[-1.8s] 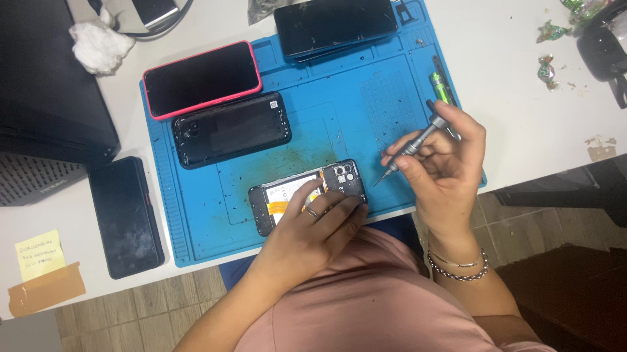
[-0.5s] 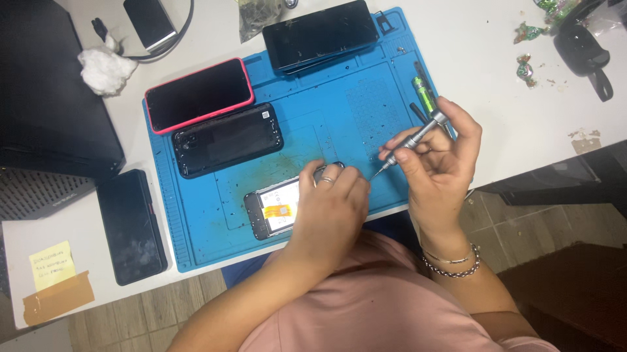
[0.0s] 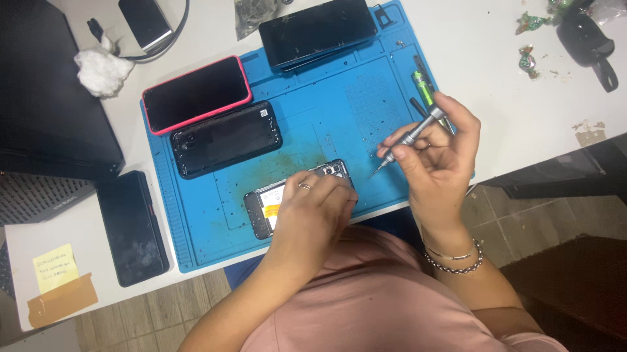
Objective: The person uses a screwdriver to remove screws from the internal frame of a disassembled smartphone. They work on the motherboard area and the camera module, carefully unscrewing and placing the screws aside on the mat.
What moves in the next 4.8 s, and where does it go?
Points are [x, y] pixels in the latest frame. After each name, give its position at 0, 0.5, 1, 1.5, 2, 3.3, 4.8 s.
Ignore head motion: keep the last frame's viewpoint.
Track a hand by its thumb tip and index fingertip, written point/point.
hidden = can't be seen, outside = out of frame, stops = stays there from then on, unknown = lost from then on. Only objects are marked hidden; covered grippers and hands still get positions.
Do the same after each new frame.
silver precision screwdriver: [410, 138] [410, 140] [410, 140] [409, 140] [409, 140] [407, 141] [366, 176]
left hand: [348, 189]/[349, 202] [338, 194]/[351, 200] [351, 192]/[349, 197] [350, 187]/[348, 200] [347, 198]/[352, 205] [349, 203]/[351, 201] [340, 219]/[347, 209]
right hand: [395, 146]/[438, 100] [396, 147]/[437, 101] [396, 147]/[436, 99] [395, 148]/[435, 101] [395, 147]/[434, 101] [393, 148]/[432, 101] [365, 192]/[375, 148]

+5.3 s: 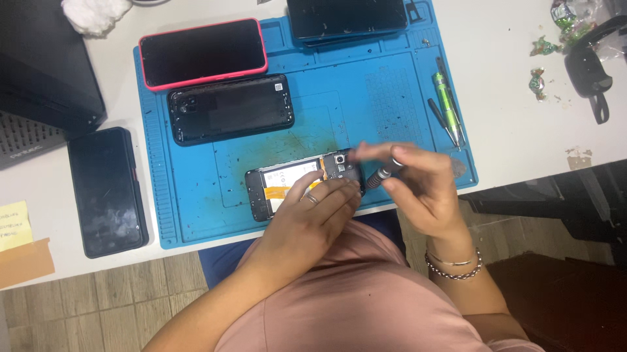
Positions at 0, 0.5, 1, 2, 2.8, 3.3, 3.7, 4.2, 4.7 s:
silver precision screwdriver: [383, 173] [380, 174] [379, 176] [382, 181] [388, 175] [420, 122] [434, 129] stops
left hand: [352, 210]/[357, 200] [350, 208]/[359, 200] [350, 209]/[357, 201] [345, 210]/[357, 202] [347, 211]/[356, 202] [342, 238]/[325, 242] [333, 161]/[335, 158] [336, 122]/[334, 123] [317, 123]/[336, 121]
right hand: [382, 182]/[392, 151] [374, 187]/[390, 151] [378, 187]/[391, 152] [388, 188]/[403, 156] [368, 189]/[416, 150] [402, 128]/[454, 77] [415, 137]/[471, 89] stops

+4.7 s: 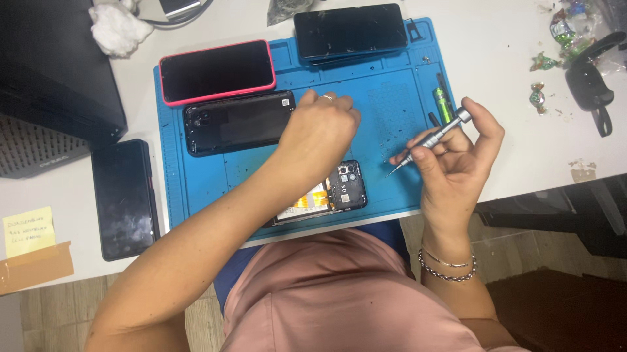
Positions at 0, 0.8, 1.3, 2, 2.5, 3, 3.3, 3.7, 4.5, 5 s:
silver precision screwdriver: [431, 140] [431, 142] [431, 143] [430, 144] [432, 144] [432, 145] [432, 144] [433, 144] [388, 147] [384, 151]
left hand: [322, 136]/[340, 134] [326, 132]/[337, 133] [336, 125]/[339, 127] [321, 134]/[334, 141] [354, 170]/[350, 179] [361, 175]/[358, 176] [362, 173]/[355, 179] [354, 174]/[356, 179] [344, 210]/[352, 196] [341, 213]/[350, 196]
right hand: [412, 146]/[466, 104] [413, 147]/[468, 104] [413, 148]/[466, 106] [413, 148]/[465, 107] [412, 148]/[465, 107] [415, 149]/[467, 109] [415, 148]/[467, 107] [415, 149]/[467, 108] [370, 162]/[406, 119] [368, 164]/[403, 121]

